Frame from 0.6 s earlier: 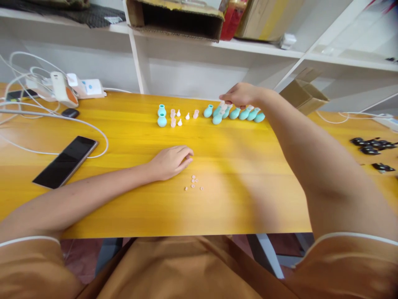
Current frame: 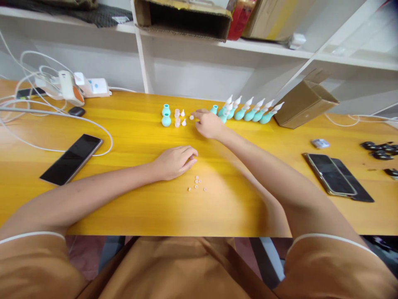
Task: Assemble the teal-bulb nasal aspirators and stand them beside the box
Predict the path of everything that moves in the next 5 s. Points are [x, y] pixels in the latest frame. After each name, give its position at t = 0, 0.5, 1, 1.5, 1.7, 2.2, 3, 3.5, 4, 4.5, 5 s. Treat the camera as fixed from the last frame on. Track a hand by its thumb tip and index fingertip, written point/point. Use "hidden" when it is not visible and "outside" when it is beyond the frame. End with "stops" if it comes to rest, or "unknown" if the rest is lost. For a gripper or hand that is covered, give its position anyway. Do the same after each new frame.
white pointed nozzle tip: [192, 117] [197, 122] [205, 153] [204, 153] [203, 153] [194, 146] stops
small translucent valve ring: [197, 177] [197, 177] [197, 177] [197, 178] [197, 178] [192, 147] [192, 148] [192, 149] [193, 149] [192, 150] hidden
left hand: [195, 160]/[195, 158] [194, 160]/[196, 160] [190, 171]/[200, 175] [194, 176]/[198, 178] [196, 177]/[196, 179] [192, 150]/[192, 150] [194, 149]/[193, 149] [196, 150]/[191, 149] [194, 152]/[191, 149] [195, 152]/[190, 149] [184, 149]/[189, 146]
right hand: [197, 122]/[190, 116] [201, 124]/[193, 123] [206, 151]/[200, 155] [206, 150]/[199, 155] [206, 151]/[198, 155] [206, 159]/[193, 143] [207, 155]/[195, 144] [206, 157]/[196, 145] [206, 156]/[196, 146] [206, 156]/[195, 146] [201, 161]/[186, 147]

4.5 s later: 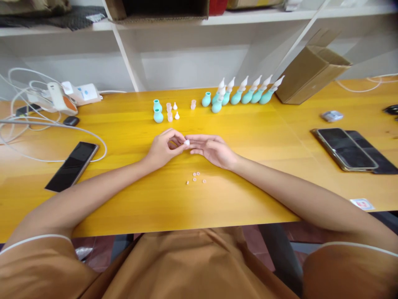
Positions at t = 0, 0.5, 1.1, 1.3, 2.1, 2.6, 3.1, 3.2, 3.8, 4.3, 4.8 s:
translucent aspirator chamber: [193, 104] [193, 104] [193, 104] [193, 104] [191, 107] [205, 139] [202, 141] [202, 141] [200, 150] [198, 156] [197, 157]
small translucent valve ring: [198, 174] [198, 174] [198, 174] [198, 174] [198, 174] [198, 174] [199, 173] [199, 173] [194, 155] [193, 159] [193, 162]
left hand: [188, 145]/[184, 143] [178, 144]/[182, 140] [177, 143]/[182, 139] [177, 144]/[181, 140] [179, 144]/[181, 142] [193, 174]/[196, 174] [198, 175]/[199, 175] [198, 175]/[197, 175] [194, 157]/[191, 155] [198, 163]/[193, 159] [198, 164]/[193, 163]
right hand: [199, 148]/[187, 139] [196, 154]/[179, 141] [196, 152]/[180, 148] [203, 135]/[190, 130] [188, 110]/[185, 106] [194, 142]/[195, 139] [189, 147]/[193, 143] [190, 148]/[194, 143] [196, 163]/[198, 147] [194, 172]/[203, 150] [193, 174]/[203, 152]

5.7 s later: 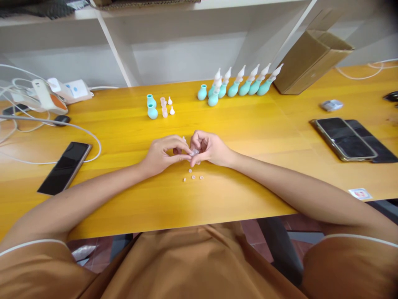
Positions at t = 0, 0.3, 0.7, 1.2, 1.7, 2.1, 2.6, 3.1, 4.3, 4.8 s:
white pointed nozzle tip: [183, 139] [183, 139] [183, 139] [183, 139] [183, 139] [182, 140] [184, 128] [186, 130] [191, 138] [191, 140]
translucent aspirator chamber: [194, 152] [194, 152] [194, 152] [190, 151] [177, 141] [174, 134] [179, 134] [179, 134] [183, 139] [183, 141]
left hand: [193, 160]/[191, 155] [193, 158]/[190, 156] [193, 159]/[189, 156] [189, 159]/[189, 149] [182, 147]/[179, 133] [180, 137]/[171, 129] [184, 139]/[173, 132] [184, 137]/[174, 129] [187, 144]/[178, 135] [188, 147]/[178, 137]
right hand: [190, 167]/[200, 145] [190, 167]/[200, 145] [190, 167]/[200, 146] [189, 162]/[201, 145] [199, 131]/[196, 139] [186, 152]/[176, 143] [193, 148]/[182, 122] [194, 146]/[183, 125] [191, 143]/[190, 138] [191, 146]/[190, 141]

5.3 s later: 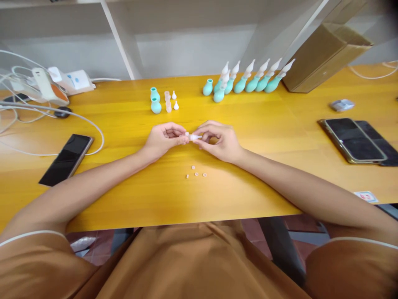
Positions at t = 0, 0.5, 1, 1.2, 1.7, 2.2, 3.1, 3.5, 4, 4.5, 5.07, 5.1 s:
white pointed nozzle tip: [194, 137] [191, 131] [193, 138] [196, 132] [196, 132] [195, 133] [195, 134] [202, 128] [200, 135] [198, 142] [194, 138] [194, 138]
translucent aspirator chamber: [186, 137] [183, 132] [186, 137] [188, 129] [187, 131] [186, 132] [186, 134] [194, 129] [191, 136] [189, 142] [186, 139] [186, 138]
teal rubber bulb: [208, 88] [208, 88] [208, 88] [208, 88] [208, 88] [208, 88] [207, 81] [195, 101] [172, 143] [173, 147] [171, 144] [170, 144]
left hand: [191, 141]/[183, 134] [189, 137]/[177, 127] [188, 135]/[180, 126] [161, 108]/[156, 104] [152, 115]/[156, 109] [159, 101]/[161, 102] [205, 85]/[207, 79] [194, 105]/[191, 97] [177, 145]/[177, 141] [181, 150]/[185, 140] [179, 147]/[183, 139] [179, 147]/[182, 139]
right hand: [194, 142]/[193, 138] [192, 141]/[194, 131] [199, 132]/[204, 147] [202, 125]/[205, 140] [199, 126]/[205, 139] [200, 128]/[204, 139] [200, 132]/[205, 139] [207, 125]/[212, 132] [204, 128]/[212, 138] [198, 136]/[207, 146] [199, 140]/[201, 148] [199, 140]/[200, 148]

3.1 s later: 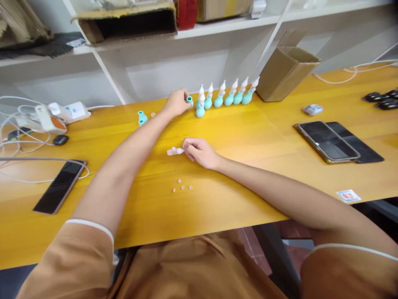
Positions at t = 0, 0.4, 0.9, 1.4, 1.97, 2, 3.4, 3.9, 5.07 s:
white pointed nozzle tip: [180, 150] [186, 144] [184, 151] [182, 158] [177, 155] [177, 154] [181, 166] hidden hidden
translucent aspirator chamber: [172, 151] [178, 145] [176, 152] [175, 158] [171, 155] [171, 155] [176, 166] [176, 169] [174, 170]
teal rubber bulb: [188, 102] [173, 124] [157, 161] [158, 165] [156, 163] [156, 163] [162, 168] [164, 171] [164, 172]
left hand: [189, 104]/[189, 100] [176, 125]/[172, 119] [164, 162]/[165, 158] [167, 166]/[172, 156] [166, 164]/[170, 156] [165, 163]/[169, 155] [168, 173]/[174, 164] [169, 181]/[176, 167] [171, 181]/[177, 167]
right hand: [185, 148]/[189, 154] [190, 141]/[195, 147] [186, 144]/[195, 153] [181, 153]/[191, 160] [180, 157]/[185, 163] [180, 157]/[185, 163] [176, 180]/[193, 182] [176, 181]/[193, 185] [171, 178]/[190, 182]

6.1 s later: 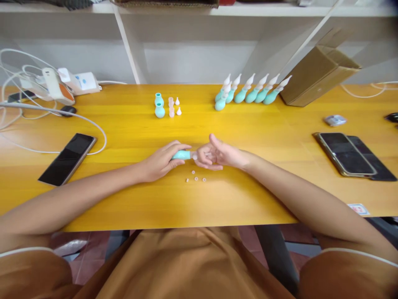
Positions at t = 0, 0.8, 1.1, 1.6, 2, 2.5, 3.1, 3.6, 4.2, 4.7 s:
white pointed nozzle tip: [199, 156] [199, 145] [235, 111] [248, 90] [241, 92] [236, 87] stops
translucent aspirator chamber: [193, 155] [192, 148] [230, 116] [245, 94] [238, 97] [234, 93] stops
teal rubber bulb: [181, 155] [177, 154] [217, 123] [237, 102] [232, 105] [228, 103] stops
white pointed nozzle tip: [179, 111] [179, 111] [179, 111] [179, 111] [179, 111] [179, 111] [179, 111] [181, 116] [190, 140] [186, 143]
small translucent valve ring: [193, 172] [193, 172] [193, 172] [193, 172] [193, 172] [193, 172] [193, 172] [193, 172] [194, 173] [177, 148]
left hand: [185, 162]/[191, 150] [186, 165]/[187, 147] [182, 159]/[185, 143] [182, 162]/[187, 150] [182, 162]/[187, 150] [182, 162]/[187, 151] [172, 146]/[176, 144] [175, 159]/[181, 161] [194, 174]/[194, 174] [175, 151]/[177, 149]
right hand: [209, 134]/[213, 163] [201, 137]/[216, 153] [229, 101]/[248, 115] [243, 87]/[251, 92] [234, 85]/[242, 91] [236, 80]/[243, 86] [197, 113]/[190, 113] [187, 119]/[177, 118] [196, 142]/[189, 139] [197, 145]/[187, 139]

